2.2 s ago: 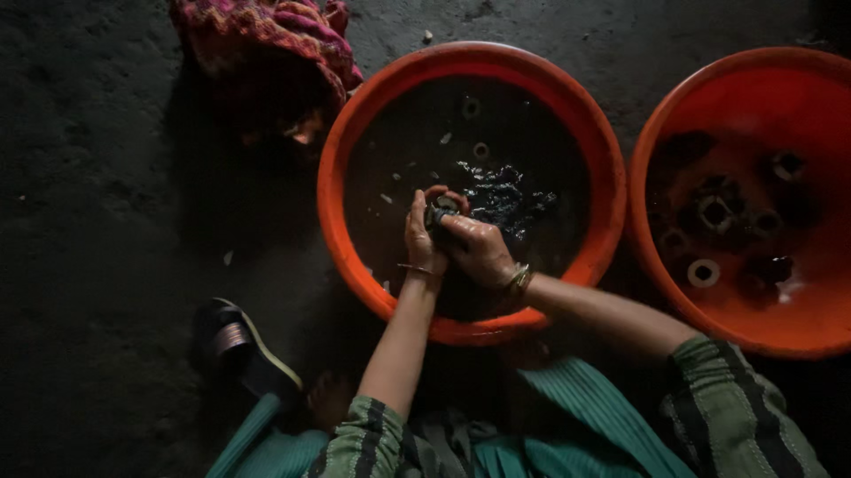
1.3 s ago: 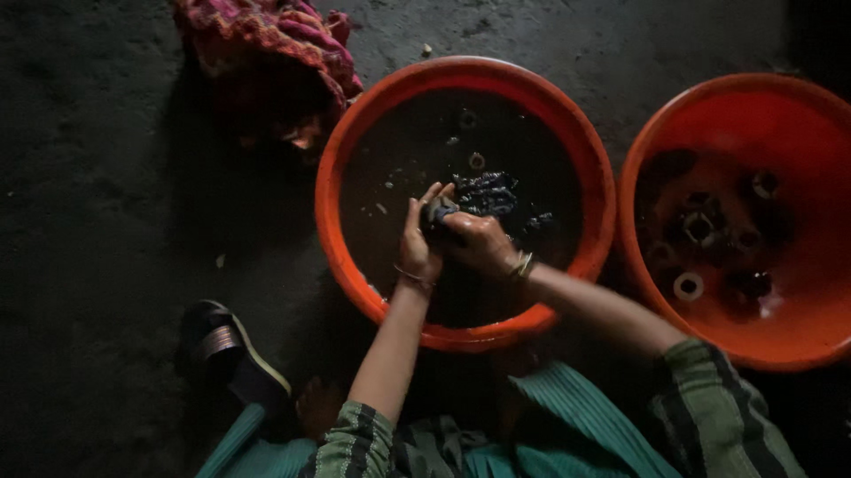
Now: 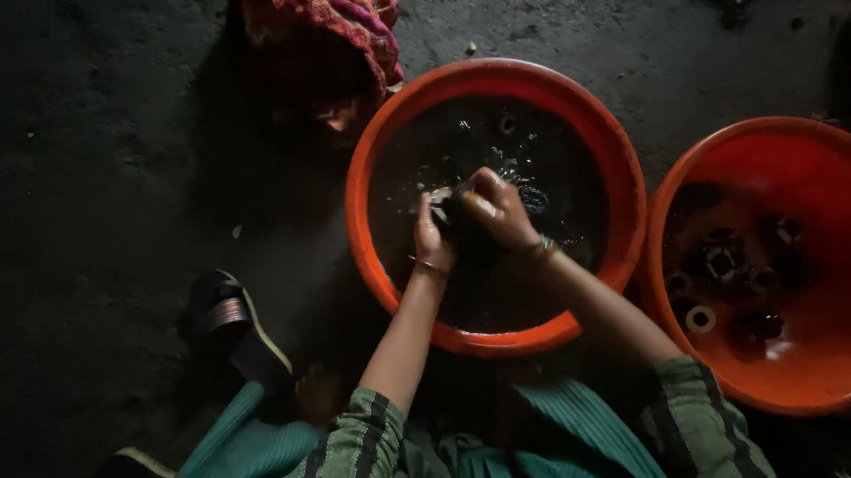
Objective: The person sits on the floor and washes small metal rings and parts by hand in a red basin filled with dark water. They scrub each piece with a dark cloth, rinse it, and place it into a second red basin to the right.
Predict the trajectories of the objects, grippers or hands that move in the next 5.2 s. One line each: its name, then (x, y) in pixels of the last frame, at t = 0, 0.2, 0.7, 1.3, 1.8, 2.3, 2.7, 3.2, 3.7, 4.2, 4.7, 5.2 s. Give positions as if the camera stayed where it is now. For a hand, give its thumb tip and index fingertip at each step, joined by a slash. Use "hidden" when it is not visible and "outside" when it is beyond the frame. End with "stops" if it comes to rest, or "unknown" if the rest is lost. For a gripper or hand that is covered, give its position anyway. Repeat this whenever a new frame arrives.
slotted round metal part: (441, 204) (442, 208) (443, 215) (444, 225) (448, 223) (445, 225) (443, 227) (441, 228) (445, 228) (449, 227) stops
dark scrubbing cloth: (463, 212) (463, 209) (465, 201) (466, 191) (472, 180) (445, 227) (456, 194) (468, 159) (472, 152) (476, 145) (480, 139) (466, 219)
left hand: (424, 197)/(446, 190) (450, 207)/(474, 201) (454, 208)/(474, 204) (432, 210)/(446, 204) (421, 204)/(442, 197) (473, 226)/(474, 213) (457, 213)/(476, 209) (419, 212)/(441, 208) (441, 217)/(457, 216) (449, 213)/(466, 210) (433, 206)/(458, 205) (437, 209)/(455, 207)
right hand: (463, 196)/(468, 193) (446, 218)/(464, 214) (451, 203)/(462, 209) (458, 164)/(475, 175) (475, 188)/(468, 173) (447, 233)/(449, 220) (454, 223)/(457, 220) (467, 175)/(476, 157) (458, 227)/(456, 213) (452, 213)/(464, 214) (461, 184)/(470, 142) (476, 217)/(466, 196)

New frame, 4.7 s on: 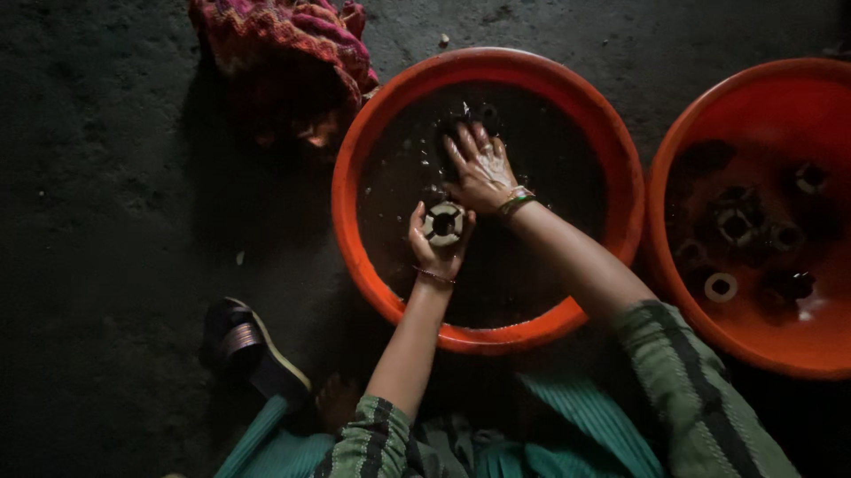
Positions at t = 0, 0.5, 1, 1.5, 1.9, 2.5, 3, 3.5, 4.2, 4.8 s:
slotted round metal part: (443, 223) (441, 222) (439, 221) (438, 220) (432, 220) (454, 228) (461, 221) (462, 214) (457, 201) (406, 196)
dark scrubbing cloth: (456, 130) (449, 217) (434, 205) (453, 137) (457, 181) (467, 242) (468, 240) (463, 229) (463, 216) (469, 145)
left hand: (418, 206)/(444, 201) (426, 207)/(443, 203) (433, 203)/(455, 198) (419, 203)/(438, 196) (412, 200)/(427, 194) (455, 204)/(470, 208) (466, 192)/(489, 205) (462, 187)/(481, 191) (446, 180)/(471, 178) (382, 193)/(403, 181)
right hand: (444, 179)/(446, 135) (459, 213)/(445, 194) (435, 204)/(445, 197) (449, 163)/(457, 121) (467, 181)/(456, 167) (476, 247)/(462, 237) (477, 239)/(467, 229) (483, 239)/(471, 221) (472, 232)/(462, 205) (473, 184)/(467, 155)

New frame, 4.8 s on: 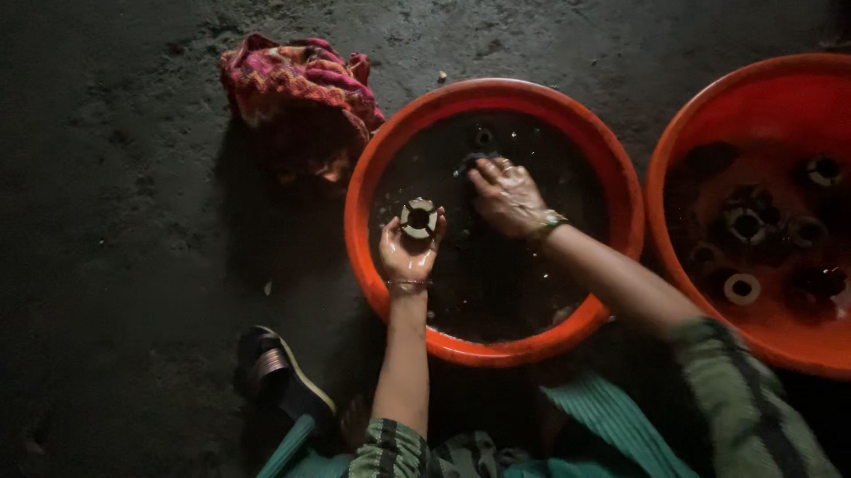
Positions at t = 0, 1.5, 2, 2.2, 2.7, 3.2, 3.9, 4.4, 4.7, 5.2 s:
slotted round metal part: (419, 218) (441, 237) (442, 235) (450, 232) (447, 228) (452, 242) (452, 223) (444, 222) (451, 212) (453, 225)
dark scrubbing cloth: (475, 165) (456, 236) (455, 233) (447, 255) (475, 220) (463, 260) (475, 222) (489, 179) (488, 217) (461, 217)
left hand: (396, 217)/(415, 204) (425, 222)/(450, 215) (428, 219)/(452, 211) (432, 219)/(454, 214) (428, 212)/(449, 203) (443, 221)/(459, 217) (435, 216)/(454, 206) (419, 216)/(448, 205) (434, 212)/(448, 202) (453, 221)/(464, 205)
right hand: (482, 201)/(474, 174) (462, 238)/(460, 224) (463, 235)/(455, 225) (455, 267)/(448, 243) (475, 232)/(476, 216) (468, 276)/(454, 252) (470, 232)/(470, 213) (485, 220)/(474, 195) (499, 244)/(484, 212) (471, 248)/(459, 218)

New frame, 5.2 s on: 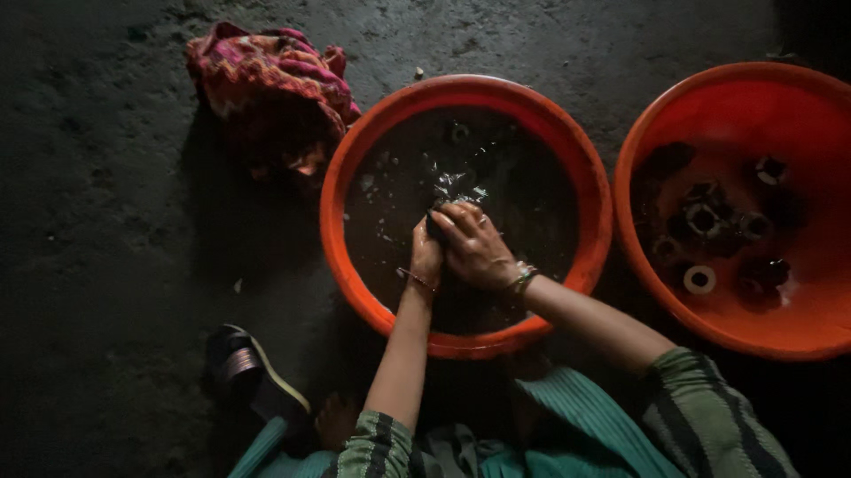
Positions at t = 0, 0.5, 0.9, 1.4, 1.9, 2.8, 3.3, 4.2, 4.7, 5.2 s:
slotted round metal part: (436, 222) (457, 207) (461, 216) (462, 218) (463, 220) (448, 217) (445, 221) (439, 221) (445, 234) (414, 229)
dark scrubbing cloth: (444, 212) (463, 200) (465, 201) (460, 205) (463, 211) (539, 179) (459, 226) (447, 235) (446, 249) (445, 267)
left hand: (436, 217)/(447, 202) (453, 228)/(467, 220) (468, 244)/(466, 201) (466, 236)/(462, 209) (473, 237)/(468, 207) (424, 213)/(441, 207) (429, 212)/(448, 207) (406, 219)/(446, 205) (419, 211)/(450, 208) (388, 206)/(420, 202)
right hand: (454, 243)/(442, 214) (465, 196)/(466, 203) (467, 205)/(462, 205) (467, 206)/(468, 216) (476, 192)/(468, 213) (533, 191)/(536, 185) (457, 217)/(450, 205) (448, 246)/(443, 230) (452, 254)/(444, 237) (467, 256)/(446, 244)

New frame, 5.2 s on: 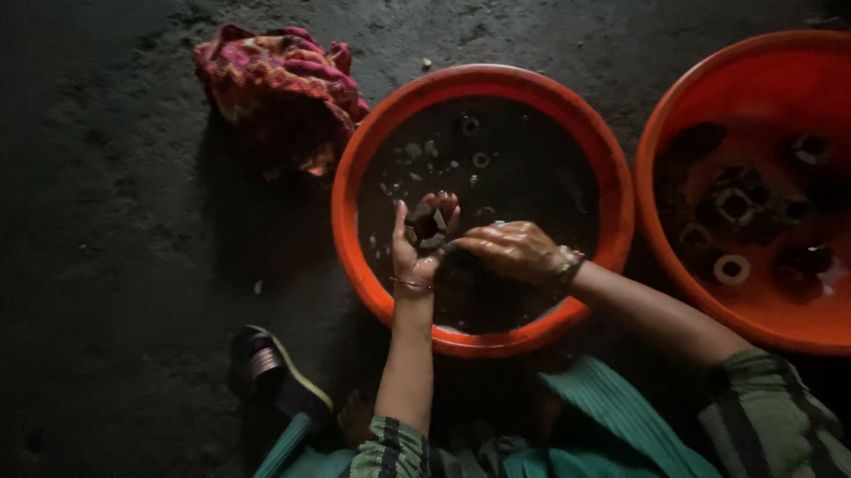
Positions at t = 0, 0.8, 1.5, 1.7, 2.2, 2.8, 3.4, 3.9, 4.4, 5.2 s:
slotted round metal part: (427, 227) (507, 185) (717, 191) (786, 192) hidden hidden hidden hidden hidden hidden
dark scrubbing cloth: (459, 264) (493, 235) (493, 235) (493, 235) (490, 218) (474, 205) (511, 206) (475, 234) (470, 243) hidden
brown stepped cylindrical metal part: hidden hidden hidden hidden (416, 244) (440, 248) (439, 228) (445, 229) (461, 235) (459, 227)
left hand: (402, 203)/(433, 199) (444, 210)/(459, 201) (427, 244)/(402, 221) (430, 260)/(405, 228) (404, 226)/(421, 228) (422, 225)/(433, 228) (471, 229)/(401, 190) (410, 215)/(434, 190) (447, 217)/(462, 231) (427, 208)/(460, 215)
right hand: (481, 253)/(460, 241) (523, 191)/(511, 198) (703, 155)/(721, 144) (551, 179)/(538, 182) (474, 276)/(461, 233) (490, 212)/(483, 212) (531, 204)/(520, 200) (496, 241)/(476, 229) (470, 231)/(474, 227) (508, 175)/(537, 141)

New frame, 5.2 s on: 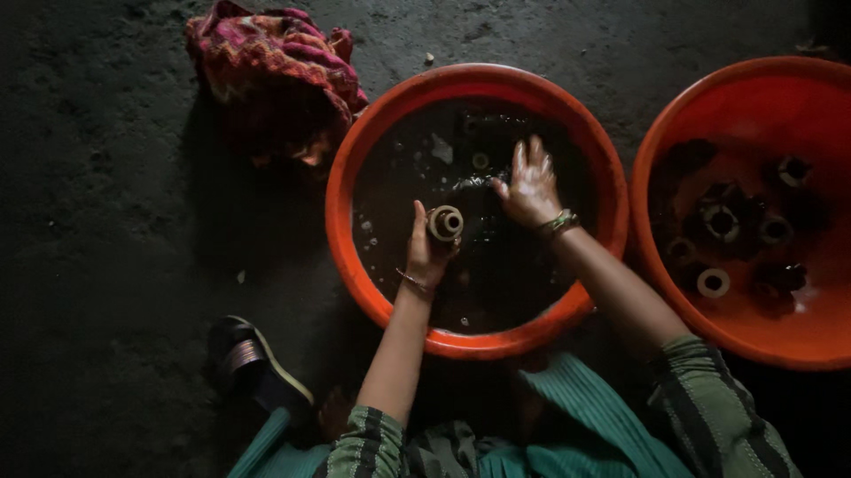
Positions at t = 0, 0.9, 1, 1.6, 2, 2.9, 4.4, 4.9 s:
dark scrubbing cloth: hidden (442, 235) (444, 230) (485, 198) (552, 160) (447, 220) hidden (438, 213)
left hand: (414, 202)/(447, 211) (439, 208)/(448, 218) (438, 209)/(446, 220) (441, 216)/(462, 201) (400, 205)/(437, 200) (435, 216)/(453, 209) (421, 201)/(435, 205) (459, 221)/(439, 201)
right hand: (496, 173)/(526, 141) (450, 245)/(441, 217) (451, 239)/(449, 215) (496, 194)/(485, 202) (542, 176)/(561, 162) (457, 241)/(448, 218) (518, 181)/(504, 175) (458, 215)/(443, 202)

